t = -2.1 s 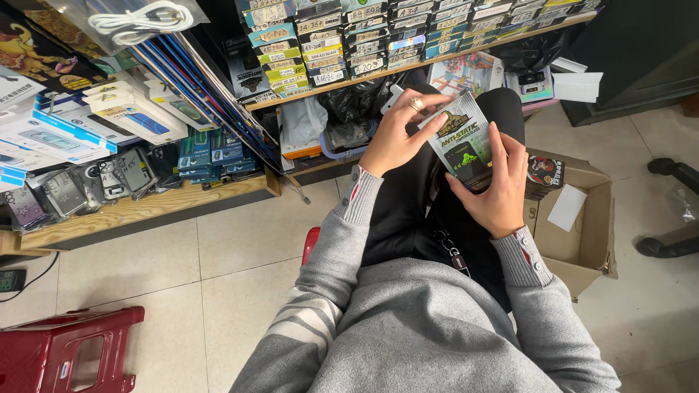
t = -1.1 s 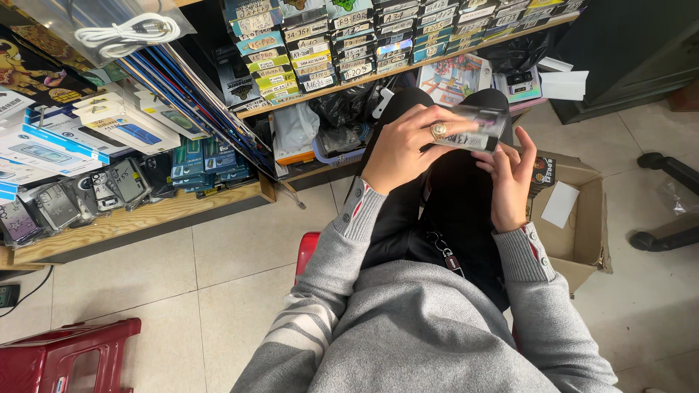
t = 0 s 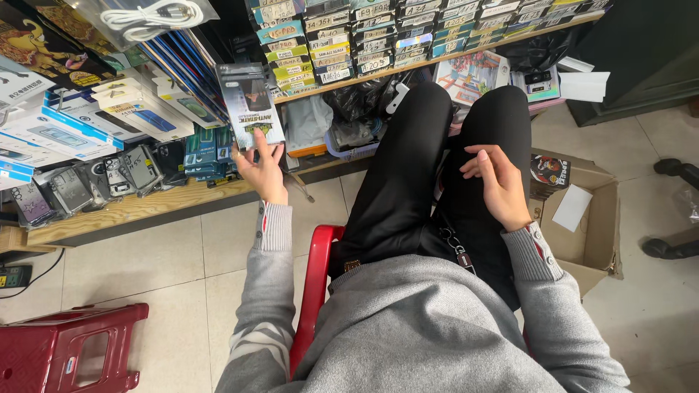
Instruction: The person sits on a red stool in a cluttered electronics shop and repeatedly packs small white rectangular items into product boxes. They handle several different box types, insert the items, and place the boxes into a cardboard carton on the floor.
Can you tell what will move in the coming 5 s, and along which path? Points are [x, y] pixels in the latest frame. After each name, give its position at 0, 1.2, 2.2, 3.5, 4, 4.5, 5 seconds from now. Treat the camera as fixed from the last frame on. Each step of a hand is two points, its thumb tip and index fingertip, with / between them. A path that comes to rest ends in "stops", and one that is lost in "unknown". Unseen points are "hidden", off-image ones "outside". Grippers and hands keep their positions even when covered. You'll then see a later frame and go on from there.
silver anti-static screen protector box: [250, 106] [256, 75] [249, 72] stops
left hand: [259, 131]/[241, 137] [252, 94]/[269, 101] [342, 206]/[338, 206] [321, 221]/[324, 217] [337, 213]/[336, 209] [336, 211]/[337, 200] [327, 209]/[331, 207]
right hand: [482, 152]/[466, 152] [475, 158]/[460, 160] [471, 147]/[462, 149] [487, 152]/[481, 149] [552, 275]/[553, 272] [557, 263]/[551, 258] [539, 182]/[531, 192]

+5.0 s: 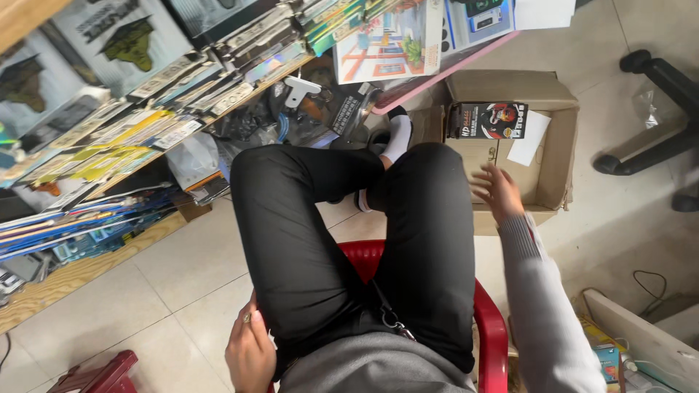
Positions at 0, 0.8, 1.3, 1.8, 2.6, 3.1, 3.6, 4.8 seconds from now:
black HD Glass product box: [488, 120] [498, 130] [567, 128] [332, 250] [349, 243] [353, 232] [357, 230] [356, 222]
left hand: [250, 318]/[257, 295] [249, 318]/[256, 315] [280, 318]/[252, 283] [346, 259]/[290, 245] [349, 257]/[313, 241] [353, 247]/[331, 218] [350, 247]/[343, 218] [346, 244]/[349, 217]
right hand: [491, 168]/[482, 170] [483, 138]/[480, 142] [573, 165]/[558, 157] [352, 280]/[343, 284] [379, 281]/[377, 263] [376, 277]/[378, 258] [382, 271]/[384, 249] [391, 251]/[388, 225]

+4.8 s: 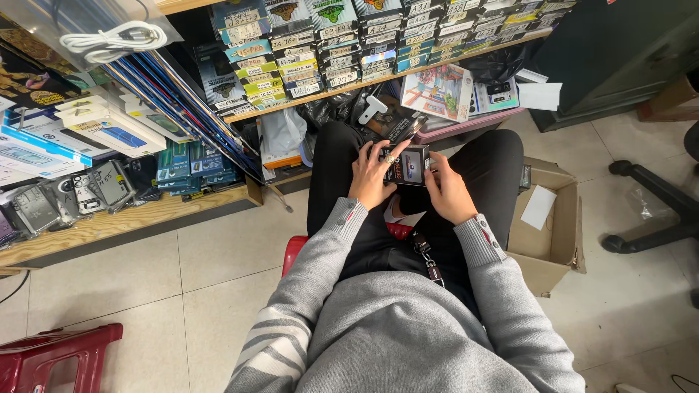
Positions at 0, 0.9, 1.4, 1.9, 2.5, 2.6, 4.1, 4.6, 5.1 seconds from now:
black HD Glass product box: [403, 166] [403, 164] [404, 162] [404, 161] [407, 163] [407, 163] [401, 154] [437, 149] [434, 136]
left hand: [391, 184]/[406, 140] [393, 185]/[403, 139] [394, 183]/[401, 138] [394, 183]/[401, 138] [397, 183]/[403, 138] [396, 183]/[402, 137] [384, 170]/[407, 136] [420, 146]/[454, 133] [401, 140]/[452, 112]
right hand: [430, 173]/[430, 154] [426, 170]/[427, 149] [425, 166]/[427, 148] [430, 164]/[426, 146] [435, 165]/[430, 148] [442, 167]/[432, 150] [438, 156]/[436, 156] [467, 148]/[441, 146] [472, 144]/[452, 136]

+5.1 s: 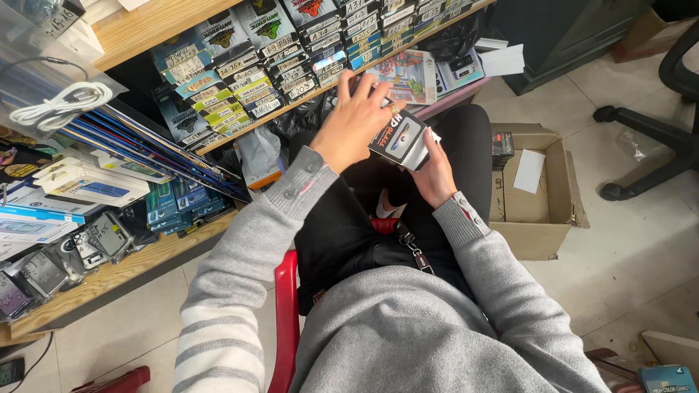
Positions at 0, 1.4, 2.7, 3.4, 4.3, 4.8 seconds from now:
black HD Glass product box: [391, 129] [322, 121] [391, 202] [377, 165] [547, 172] [506, 221]
stack of white paper sleeves: hidden [414, 152] [388, 175] [359, 151] [360, 164] [361, 164]
left hand: [360, 140]/[401, 102] [304, 137]/[323, 90] [388, 211]/[385, 198] [371, 170]/[368, 175] [356, 166]/[360, 151] [357, 165]/[362, 152]
right hand: [429, 128]/[411, 124] [428, 141]/[434, 133] [400, 152]/[390, 148] [392, 159]/[397, 144] [556, 176]/[551, 181] [510, 224]/[513, 229]

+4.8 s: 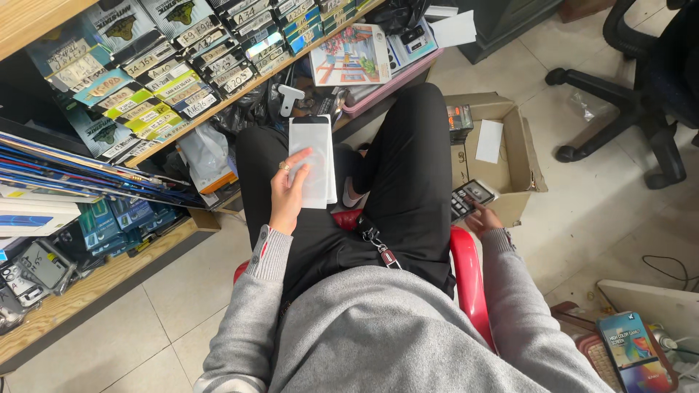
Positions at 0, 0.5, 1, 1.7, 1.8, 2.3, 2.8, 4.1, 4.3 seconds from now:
black HD Glass product box: [470, 199] [483, 170] stops
stack of white paper sleeves: [311, 163] [312, 163] [313, 167] [313, 188] [313, 188] [317, 192] [317, 197] [321, 202] [322, 203]
black printed HD Glass screen protector: hidden hidden hidden [304, 144] [301, 145] [315, 148] [324, 152] [339, 145] [351, 147]
left hand: [307, 165]/[310, 149] [308, 167]/[310, 151] [310, 173]/[281, 142] [281, 164]/[314, 156] [280, 165]/[318, 156] [300, 166]/[329, 171] [313, 170]/[338, 179] [326, 181]/[342, 186] [330, 185]/[345, 190]
right hand: [474, 199]/[477, 202] [467, 167]/[465, 169] [348, 141]/[347, 131] [325, 177]/[331, 157] [325, 178]/[332, 154] [336, 158]/[335, 140] [342, 152]/[344, 150] [359, 139]/[358, 139] [377, 126]/[377, 127]

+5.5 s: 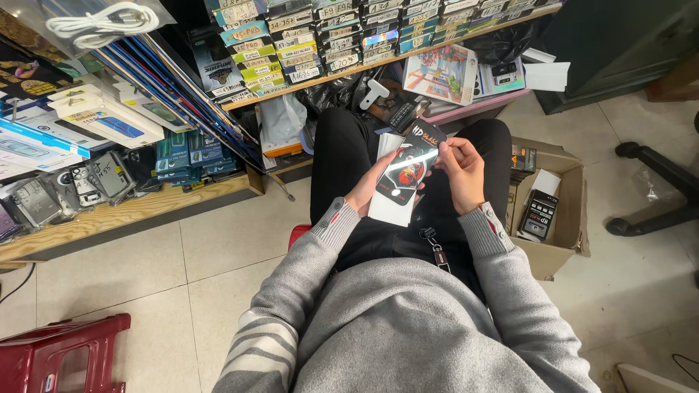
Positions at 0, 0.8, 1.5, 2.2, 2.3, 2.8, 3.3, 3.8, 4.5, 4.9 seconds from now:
stack of white paper sleeves: [389, 192] [380, 184] [368, 179] [383, 196] [383, 196] [379, 186] [381, 189] [384, 198] [383, 198] [382, 191]
black printed HD Glass screen protector: [411, 163] [393, 147] [375, 139] [404, 164] [402, 164] [394, 150] [398, 157] [408, 169] [407, 170] [397, 157]
left hand: [400, 153]/[420, 164] [380, 140]/[399, 144] [358, 135]/[386, 134] [394, 153]/[412, 163] [393, 153]/[412, 163] [380, 141]/[403, 146] [386, 145]/[403, 151] [403, 161]/[417, 175] [404, 156]/[420, 171] [392, 146]/[406, 154]
right hand: [444, 144]/[444, 144] [405, 175]/[401, 145] [385, 202]/[374, 181] [427, 160]/[428, 129] [425, 161]/[427, 129] [395, 186]/[386, 165] [408, 172]/[398, 161] [427, 161]/[418, 140] [430, 159]/[424, 135] [401, 178]/[391, 162]

